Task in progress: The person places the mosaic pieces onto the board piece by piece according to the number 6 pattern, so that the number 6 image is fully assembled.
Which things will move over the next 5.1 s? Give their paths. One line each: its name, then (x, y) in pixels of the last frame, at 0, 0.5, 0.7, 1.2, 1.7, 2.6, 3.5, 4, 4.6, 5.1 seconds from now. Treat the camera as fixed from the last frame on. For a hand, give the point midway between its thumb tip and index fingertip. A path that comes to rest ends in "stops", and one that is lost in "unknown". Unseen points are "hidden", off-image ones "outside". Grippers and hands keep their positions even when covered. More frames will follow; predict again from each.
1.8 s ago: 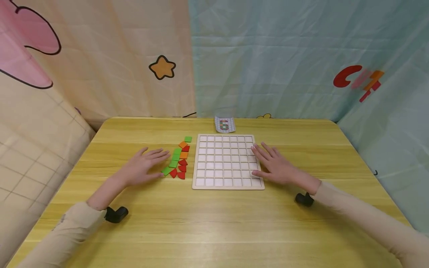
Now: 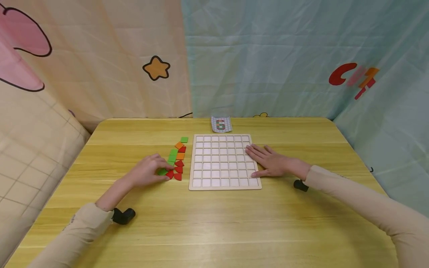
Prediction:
red quarter-circle tile: (170, 174) (170, 174) (171, 175) (170, 175) (170, 175) (191, 159) (215, 148) (224, 145) (230, 144) (231, 145)
left hand: (169, 175) (169, 175) (169, 175) (168, 176) (168, 176) (189, 161) (213, 150) (222, 146) (229, 144) (230, 144)

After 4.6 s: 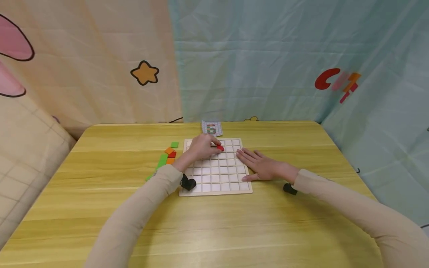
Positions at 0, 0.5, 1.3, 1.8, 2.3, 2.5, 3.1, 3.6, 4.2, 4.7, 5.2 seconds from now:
left hand: (219, 148) (220, 148) (219, 148) (208, 143) (188, 143) (181, 144) (165, 148) (164, 148) (163, 149) (162, 149) (169, 147)

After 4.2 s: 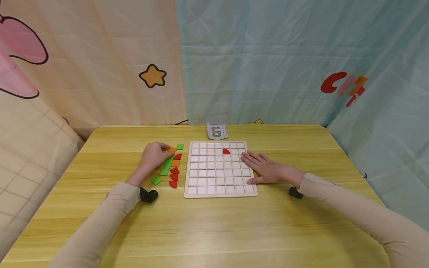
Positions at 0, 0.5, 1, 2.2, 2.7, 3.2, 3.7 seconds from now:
orange square tile: (172, 150) (171, 149) (176, 146) (215, 149) (218, 151) stops
left hand: (169, 150) (168, 151) (175, 148) (214, 150) stops

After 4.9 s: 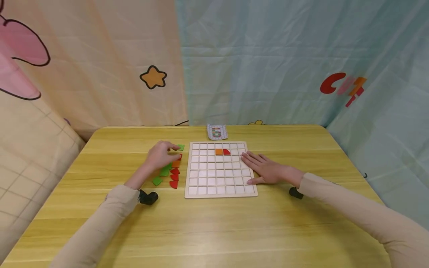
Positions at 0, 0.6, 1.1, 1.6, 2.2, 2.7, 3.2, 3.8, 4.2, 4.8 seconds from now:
red quarter-circle tile: (179, 157) (178, 157) (180, 156) (181, 154) (182, 153) (192, 150) (202, 150) (210, 150) stops
left hand: (178, 153) (175, 157) (178, 156) (181, 156) (182, 155) (192, 152) (203, 151) (211, 152) stops

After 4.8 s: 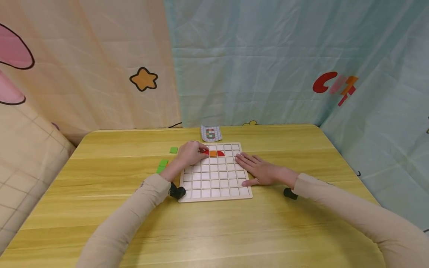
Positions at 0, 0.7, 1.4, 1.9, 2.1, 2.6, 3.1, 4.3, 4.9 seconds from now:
left hand: (207, 153) (206, 153) (206, 154) (206, 153) (207, 154) (208, 155) (206, 155) (176, 148) (171, 149)

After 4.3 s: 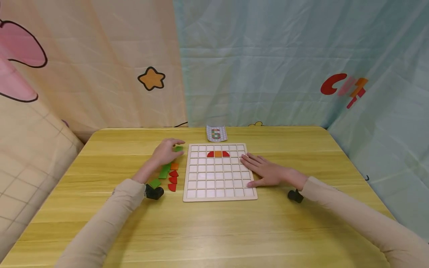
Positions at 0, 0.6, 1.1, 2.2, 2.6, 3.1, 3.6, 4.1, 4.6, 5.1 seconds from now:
green square tile: (178, 149) (178, 149) (179, 149) (190, 149) (200, 155) (208, 159) stops
left hand: (181, 148) (176, 148) (177, 149) (189, 151) (199, 157) (207, 161) (209, 161) (210, 162) (209, 162) (200, 158)

